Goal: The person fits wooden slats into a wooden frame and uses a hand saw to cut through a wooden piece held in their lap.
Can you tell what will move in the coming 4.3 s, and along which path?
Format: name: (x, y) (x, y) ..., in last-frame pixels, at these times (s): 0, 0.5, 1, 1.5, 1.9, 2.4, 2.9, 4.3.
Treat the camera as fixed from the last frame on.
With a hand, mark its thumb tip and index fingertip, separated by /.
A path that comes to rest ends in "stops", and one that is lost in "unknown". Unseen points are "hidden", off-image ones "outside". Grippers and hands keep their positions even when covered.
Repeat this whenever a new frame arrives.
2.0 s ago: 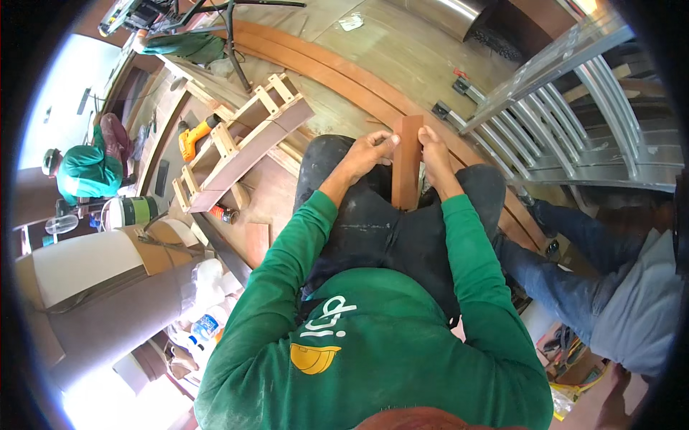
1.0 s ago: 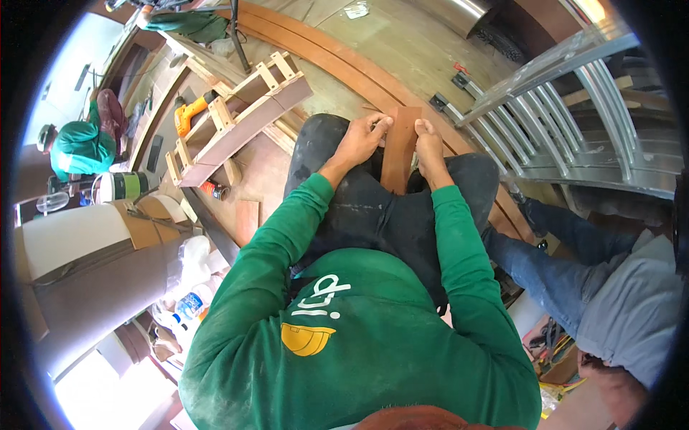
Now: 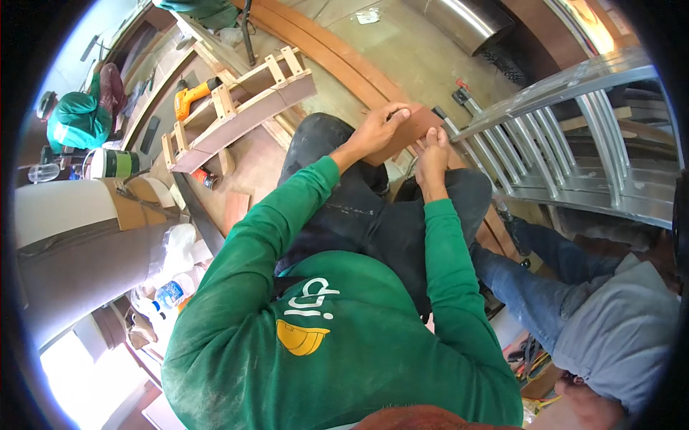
short wooden slat with holes: (403, 133) (357, 106) (321, 130) stops
left hand: (407, 112)/(409, 113) (401, 111)/(402, 101) (356, 133)/(354, 125) stops
right hand: (432, 127)/(426, 120) (398, 134)/(387, 126) (375, 143)/(364, 137) stops

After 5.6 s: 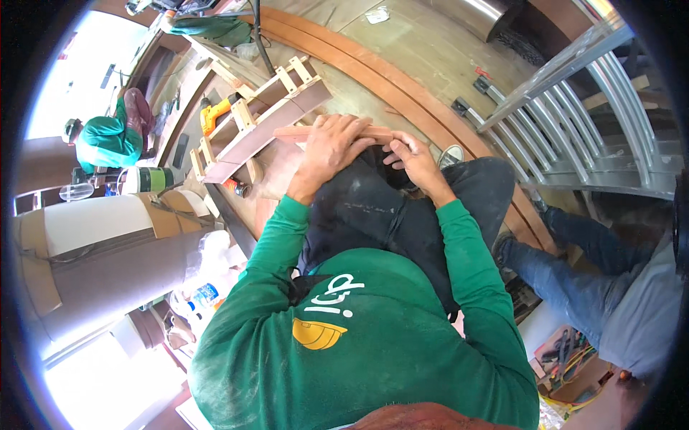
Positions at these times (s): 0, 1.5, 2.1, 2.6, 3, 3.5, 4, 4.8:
short wooden slat with holes: (336, 133) (345, 118) (416, 85) (404, 91) (403, 96) (410, 98) (405, 92) (404, 87)
left hand: (370, 141)/(367, 119) (301, 131)/(297, 123) (378, 81)/(373, 77) (369, 76)/(362, 67) (374, 72)/(357, 64) (419, 108)/(402, 92) (419, 104)/(399, 83) (419, 101)/(401, 80)
right hand: (393, 140)/(386, 135) (396, 126)/(396, 125) (459, 99)/(462, 107) (439, 118)/(448, 119) (429, 137)/(444, 138) (411, 147)/(423, 143) (447, 137)/(454, 131) (497, 163)/(506, 133)

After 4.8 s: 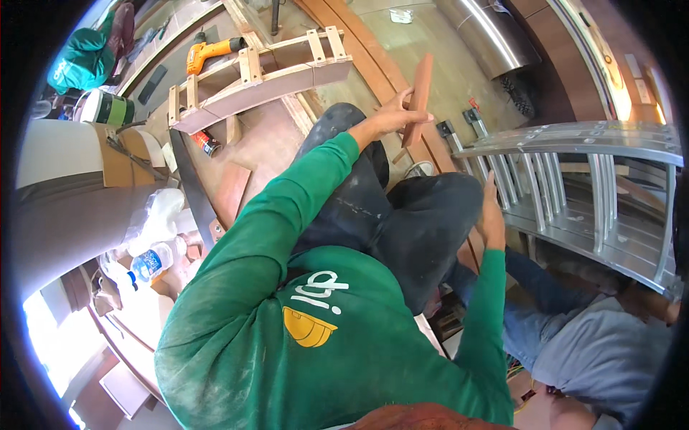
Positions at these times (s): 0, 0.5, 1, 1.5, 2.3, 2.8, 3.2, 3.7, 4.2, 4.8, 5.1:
short wooden slat with holes: (419, 99) (419, 100) (426, 100) (413, 95) (411, 110) (399, 108) (398, 114) (412, 121) (414, 132) (412, 130) (407, 127)
left hand: (432, 119)/(415, 91) (431, 119)/(415, 92) (436, 118)/(422, 92) (424, 109)/(411, 90) (290, 138)/(286, 110) (237, 222)/(191, 218) (213, 233)/(177, 220) (340, 156)/(330, 121) (401, 103)/(405, 105) (399, 103)/(402, 104) (395, 101)/(401, 101)
right hand: (475, 195)/(491, 172) (472, 186)/(488, 156) (487, 193)/(499, 163) (454, 152)/(479, 132) (416, 143)/(414, 133) (405, 146)/(406, 128) (402, 153)/(401, 143) (417, 155)/(419, 147) (426, 166)/(422, 150) (441, 158)/(423, 146) (438, 158)/(418, 149)

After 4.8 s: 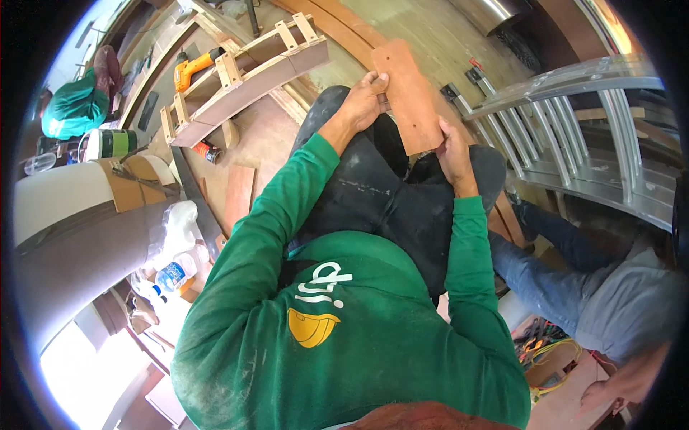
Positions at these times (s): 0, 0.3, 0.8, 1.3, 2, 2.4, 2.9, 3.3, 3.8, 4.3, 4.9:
short wooden slat with holes: (408, 97) (402, 95) (396, 93) (379, 96) (368, 97) (363, 98) (365, 100) (364, 101) (364, 102) (373, 99) (379, 101)
left hand: (387, 72)/(393, 73) (383, 71)/(390, 70) (373, 70)/(384, 68) (367, 72)/(379, 69) (368, 73)/(380, 68) (368, 74)/(382, 67) (368, 72)/(384, 66) (365, 68)/(383, 67) (364, 65)/(386, 68) (364, 59)/(389, 72) (364, 60)/(388, 75)
right hand: (443, 119)/(423, 111) (439, 120)/(417, 114) (428, 125)/(410, 114) (426, 124)/(403, 121) (419, 124)/(397, 121) (395, 137)/(374, 134) (395, 142)/(382, 140) (393, 153)/(389, 153) (394, 154)/(391, 153) (397, 154)/(392, 151) (405, 148)/(400, 144)

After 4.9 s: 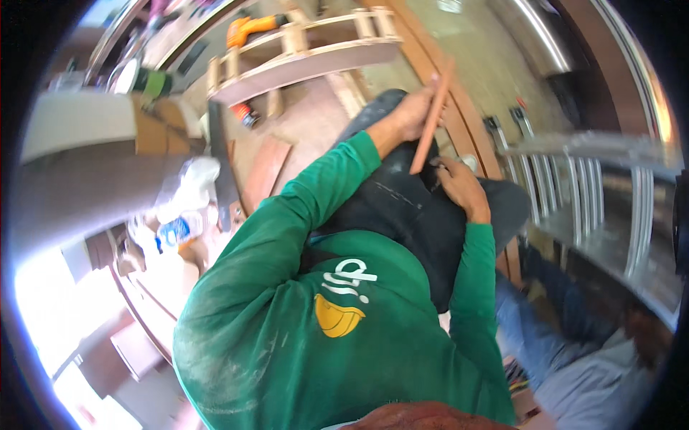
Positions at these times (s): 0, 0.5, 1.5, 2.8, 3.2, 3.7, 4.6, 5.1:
short wooden slat with holes: (433, 116) (331, 101) (314, 106) (311, 101) (307, 105) (300, 126) (312, 118) (318, 117)
long wooden slat: (265, 174) (265, 174) (265, 174) (265, 174) (256, 198) (230, 195) (256, 142) (283, 149)
left hand: (431, 73)/(448, 94) (295, 86)/(318, 81) (262, 151)/(257, 140) (237, 135)/(224, 130) (292, 184)/(262, 153) (230, 159)/(239, 123) (171, 123)/(187, 97) (208, 135)/(219, 119)
right hand: (443, 168)/(438, 162) (345, 153)/(354, 132) (347, 115)/(346, 104) (344, 112)/(345, 102) (343, 114)/(343, 103) (334, 121)/(335, 112) (341, 116)/(334, 108) (348, 103)/(346, 95)

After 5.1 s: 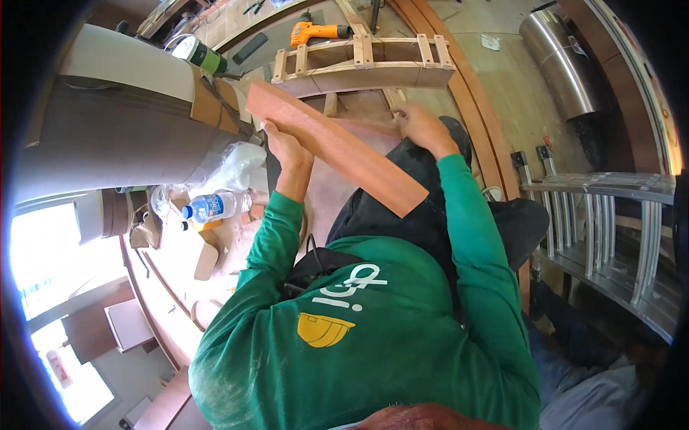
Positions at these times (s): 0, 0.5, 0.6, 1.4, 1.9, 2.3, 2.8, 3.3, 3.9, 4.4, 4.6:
short wooden slat with holes: (368, 128) (369, 129) (369, 129) (461, 148) (455, 145) (457, 145) (429, 195) (441, 204) (483, 181) (474, 184) (474, 183)
long wooden slat: (338, 148) (420, 108) (485, 131) (520, 145) (522, 135) (552, 151) (511, 209) (517, 217) (541, 162) stops
left hand: (263, 121)/(274, 109) (367, 108)/(373, 83) (381, 136)/(380, 103) (462, 167)/(474, 156) (460, 167)/(463, 153) (461, 166)/(462, 151) (429, 222)/(478, 214) (438, 240)/(471, 241) (492, 208)/(503, 198) (490, 210)/(499, 200) (491, 220)/(507, 197)
right hand: (401, 118)/(398, 111) (441, 165)/(445, 145) (492, 157)/(488, 147) (532, 143)/(510, 140) (530, 140)/(526, 134) (565, 218)/(573, 203) (555, 202)/(552, 194) (514, 212)/(541, 201) (538, 157)/(537, 154) stops

